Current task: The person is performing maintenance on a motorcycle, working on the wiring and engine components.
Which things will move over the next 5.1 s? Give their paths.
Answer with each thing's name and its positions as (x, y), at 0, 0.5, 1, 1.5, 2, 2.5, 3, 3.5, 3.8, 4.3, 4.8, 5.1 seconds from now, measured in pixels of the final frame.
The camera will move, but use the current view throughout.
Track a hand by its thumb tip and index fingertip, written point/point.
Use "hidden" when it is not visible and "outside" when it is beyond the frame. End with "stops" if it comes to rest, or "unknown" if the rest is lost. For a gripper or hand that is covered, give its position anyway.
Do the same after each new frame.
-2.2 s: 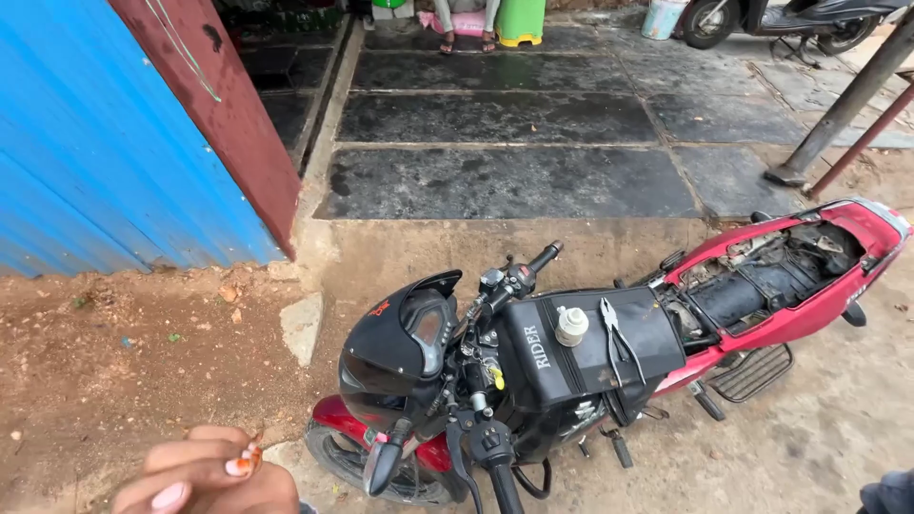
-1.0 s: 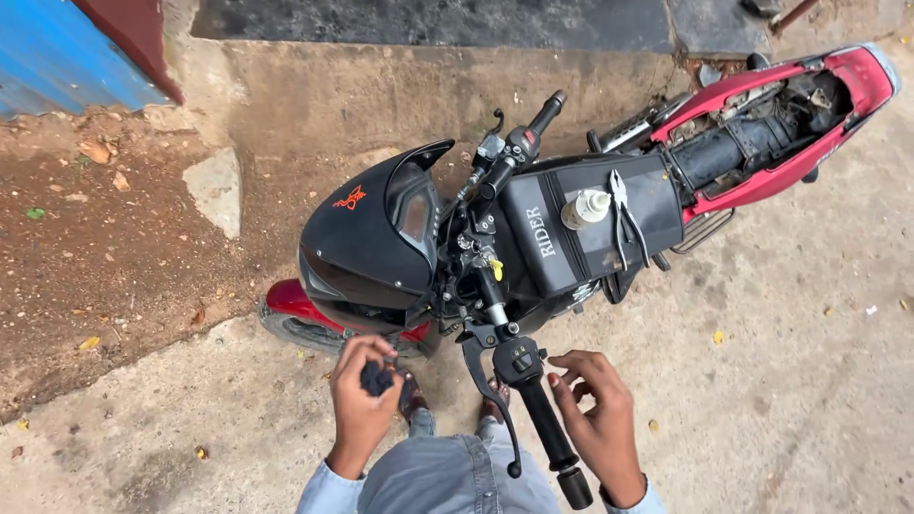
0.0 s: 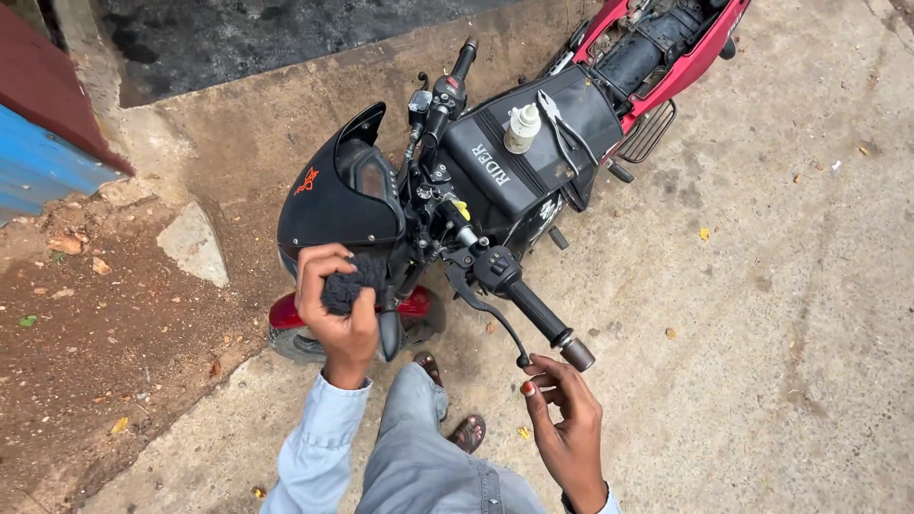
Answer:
black cloth rag: (351, 284) (379, 300) (351, 321) (357, 324) (360, 322) (355, 321) (372, 317) (384, 307) (383, 303) (386, 300) (382, 314) (393, 316)
black clutch lever: (494, 313) (494, 313) (494, 313) (494, 313) (494, 313) (494, 313) (494, 313) (494, 313) (494, 313) (436, 303) (435, 301) (459, 294)
thin clutch cable: hidden (396, 268) (381, 314) (382, 320) (389, 318) (384, 319) (398, 315) (406, 302) (406, 298) (407, 296) (409, 288) (414, 298)
left hand: (370, 277)/(351, 271) (395, 294)/(393, 274) (361, 319)/(368, 305) (372, 321)/(375, 312) (360, 323)/(378, 308) (365, 321)/(377, 308) (382, 318)/(382, 307) (395, 306)/(389, 299) (398, 303)/(390, 297) (402, 302)/(392, 299) (385, 316)/(419, 293) (387, 319)/(430, 300)
right hand: (528, 384)/(532, 359) (453, 311)/(457, 294) (409, 322)/(404, 313) (392, 333)/(395, 320) (404, 330)/(412, 324) (398, 327)/(404, 324) (421, 311)/(415, 307) (427, 296)/(425, 288) (427, 292)/(423, 286) (425, 289)/(424, 282) (420, 295)/(416, 293) (428, 297)/(424, 294)

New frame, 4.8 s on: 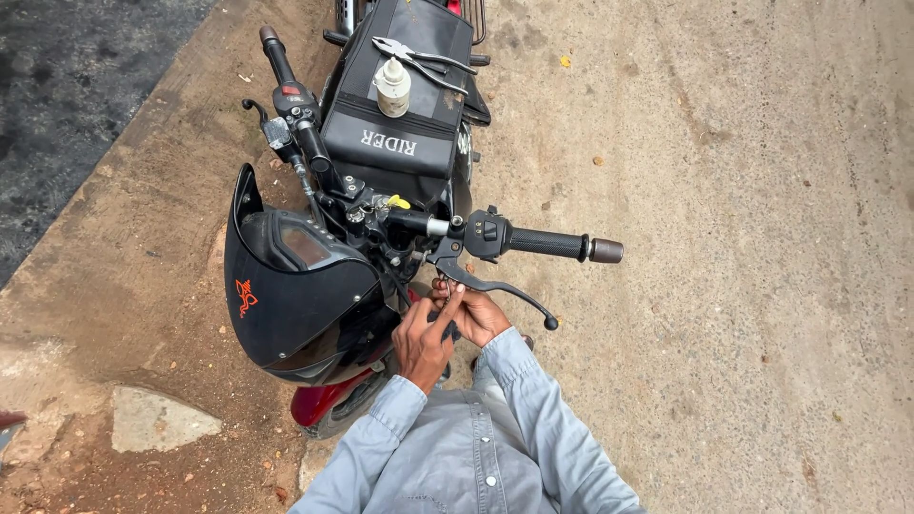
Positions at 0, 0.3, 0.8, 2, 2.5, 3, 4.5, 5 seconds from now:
black cloth rag: (444, 326) (452, 319) (453, 319) (445, 314) (446, 325) (445, 327) (575, 320) (557, 272)
black clutch lever: (501, 286) (508, 261) (509, 262) (510, 266) (510, 266) (510, 266) (510, 266) (508, 310)
thin clutch cable: (443, 286) (452, 290) (454, 293) (452, 295) (452, 298) (451, 301) (435, 319) (434, 307)
left hand: (443, 324)/(461, 285) (446, 324)/(474, 282) (450, 327)/(478, 284) (454, 310)/(429, 267) (452, 318)/(440, 273) (452, 319)/(440, 273) (428, 327)/(443, 326) (421, 306)/(428, 306)
right hand: (453, 283)/(447, 283) (460, 278)/(453, 278) (460, 278)/(451, 276) (463, 286)/(455, 287) (461, 282)/(454, 277) (460, 287)/(458, 277) (562, 316)/(577, 311) (553, 289)/(549, 255)

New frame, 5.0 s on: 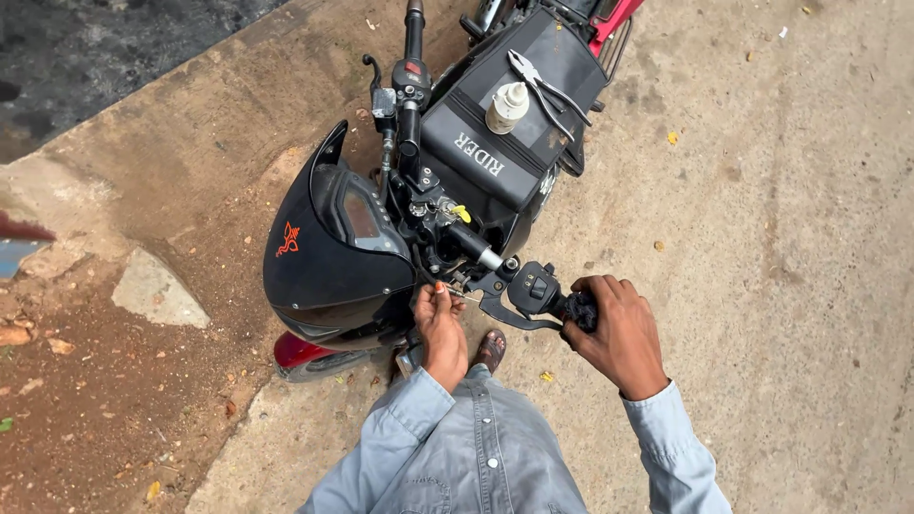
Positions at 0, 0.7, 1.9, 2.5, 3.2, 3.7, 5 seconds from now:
black cloth rag: (580, 310) (599, 310) (617, 312) (624, 315) (651, 334) (490, 381) (575, 384)
black clutch lever: (523, 323) (522, 443) (522, 443) (522, 443) (522, 443) (522, 443) (538, 366)
thin clutch cable: (453, 293) (457, 292) (468, 288) (461, 283) (458, 282) (458, 282) (473, 279)
left hand: (439, 287)/(446, 291) (438, 277)/(444, 275) (452, 270)/(458, 271) (441, 266)/(453, 273) (487, 334)/(486, 341) (481, 365)/(473, 368) (470, 284)/(480, 275)
right hand: (569, 323)/(580, 291) (585, 323)/(589, 292) (594, 318)/(606, 304) (601, 322)/(611, 306) (631, 315)/(648, 307) (508, 418)/(513, 358) (587, 394)/(589, 375)

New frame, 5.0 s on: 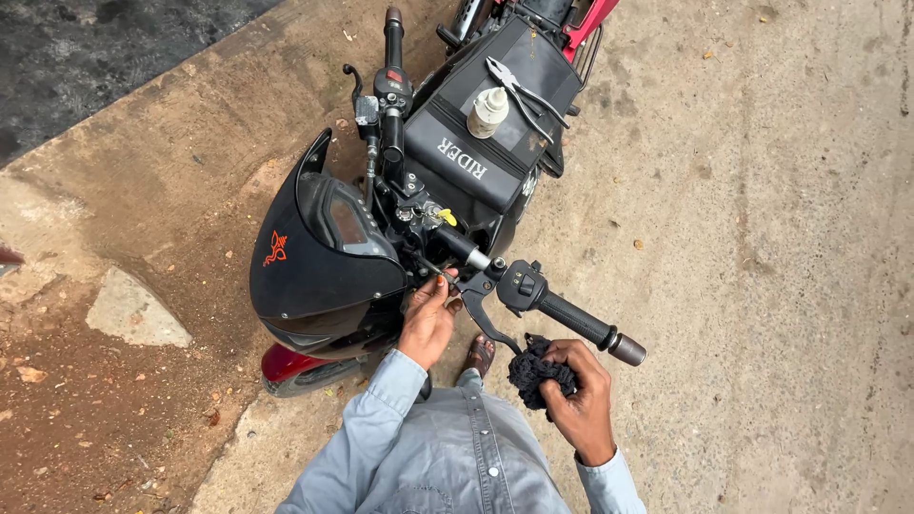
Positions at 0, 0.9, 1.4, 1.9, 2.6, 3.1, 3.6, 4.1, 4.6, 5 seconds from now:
black cloth rag: (540, 374) (450, 324) (453, 313) (452, 312) (453, 309) (452, 308) (454, 309) (527, 377) (569, 406) (562, 408)
black clutch lever: (496, 334) (531, 358) (531, 346) (530, 346) (534, 348) (538, 352) (539, 354) (527, 334) (562, 338) (587, 344)
thin clutch cable: (446, 277) (450, 272) (443, 263) (443, 261) (445, 258) (444, 258) (444, 258) (450, 269) (465, 277) (477, 281)
left hand: (443, 282)/(453, 275) (447, 276)/(460, 270) (449, 271)/(461, 267) (448, 268)/(458, 266) (449, 266)/(463, 263) (447, 265)/(461, 264) (448, 264)/(459, 266) (436, 260)/(444, 261) (455, 274)/(463, 271) (471, 276)/(473, 280)
right hand: (552, 383)/(553, 365) (455, 295)/(468, 269) (459, 284)/(467, 267) (457, 282)/(463, 264) (462, 275)/(473, 265) (458, 277)/(471, 263) (460, 279)/(473, 264) (527, 346)/(536, 334) (558, 376)/(571, 365) (552, 382)/(564, 386)

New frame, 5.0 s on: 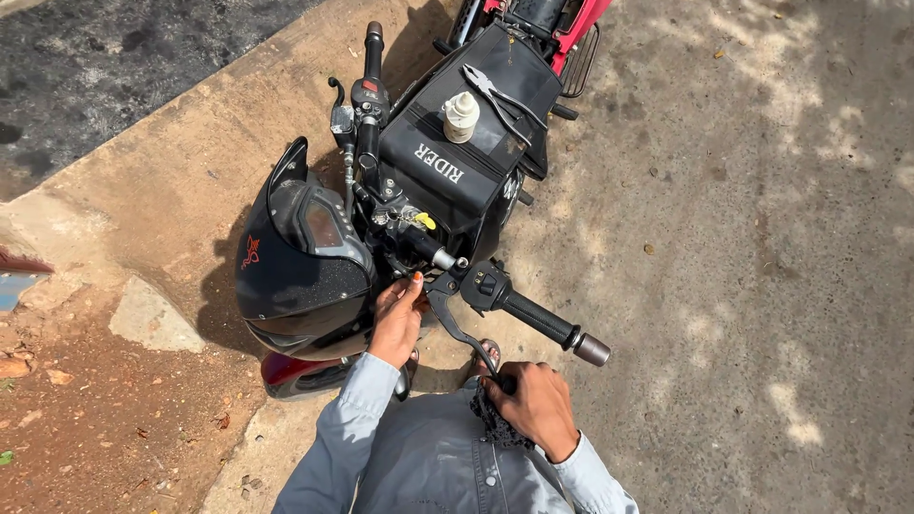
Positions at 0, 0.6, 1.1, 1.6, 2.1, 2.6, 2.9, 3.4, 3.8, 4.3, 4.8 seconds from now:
black cloth rag: (498, 413) (501, 419) (502, 419) (507, 418) (521, 409) (502, 414) (532, 379) (525, 386) (517, 390) (427, 366) (453, 394)
black clutch lever: (467, 338) (471, 345) (470, 346) (473, 347) (470, 346) (470, 348) (489, 333) (487, 338) (477, 340) (493, 334) (493, 334)
thin clutch cable: (421, 286) (424, 292) (421, 291) (423, 292) (421, 293) (421, 294) (417, 293) (415, 298) (402, 283) stops
left hand: (416, 281)/(420, 285) (417, 290)/(425, 288) (412, 289)/(420, 291) (413, 284)/(418, 287) (410, 285)/(415, 289) (410, 286)/(417, 287) (406, 301)/(423, 306) (415, 310)/(431, 315) (424, 323)/(436, 324) (428, 363)/(423, 362) (451, 372)/(438, 360)
right hand: (488, 386)/(502, 390) (490, 388)/(507, 397) (491, 391)/(504, 396) (494, 392)/(507, 394) (506, 384)/(519, 374) (494, 389)/(506, 389) (530, 361)/(540, 355) (522, 370)/(533, 367) (512, 370)/(521, 356) (514, 239)/(500, 213) (462, 127)/(478, 97)

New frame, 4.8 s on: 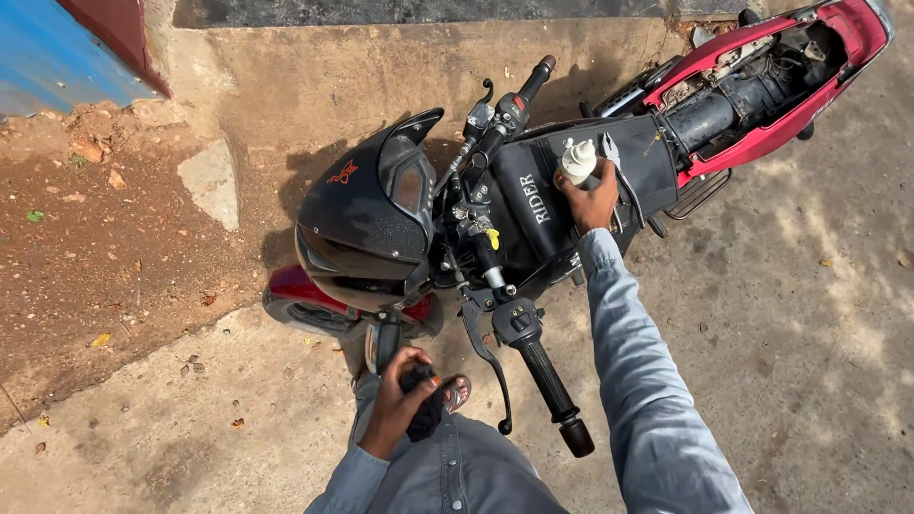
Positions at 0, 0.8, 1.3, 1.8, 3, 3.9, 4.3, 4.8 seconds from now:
black cloth rag: (424, 401) (435, 383) (435, 385) (428, 389) (433, 389) (453, 396) (437, 387) (471, 383)
white squeeze bottle: (577, 163) (507, 334) (465, 315) (462, 315) (466, 321) (541, 376) (571, 401) (582, 410)
black clutch lever: (493, 363) (434, 341) (432, 343) (426, 347) (433, 349) (458, 354) (445, 349) (471, 339)
left hand: (434, 381)/(428, 364) (454, 360)/(459, 366) (456, 359)/(464, 363) (453, 365)/(461, 372) (456, 364)/(462, 374) (477, 370)/(483, 378) (466, 366)/(468, 377) (491, 357)/(496, 362)
right hand: (563, 178)/(592, 160) (514, 359)/(575, 345) (476, 337)/(542, 327) (471, 334)/(537, 324) (469, 339)/(535, 330) (570, 415)/(596, 404) (595, 443)/(619, 427) (603, 456)/(623, 435)

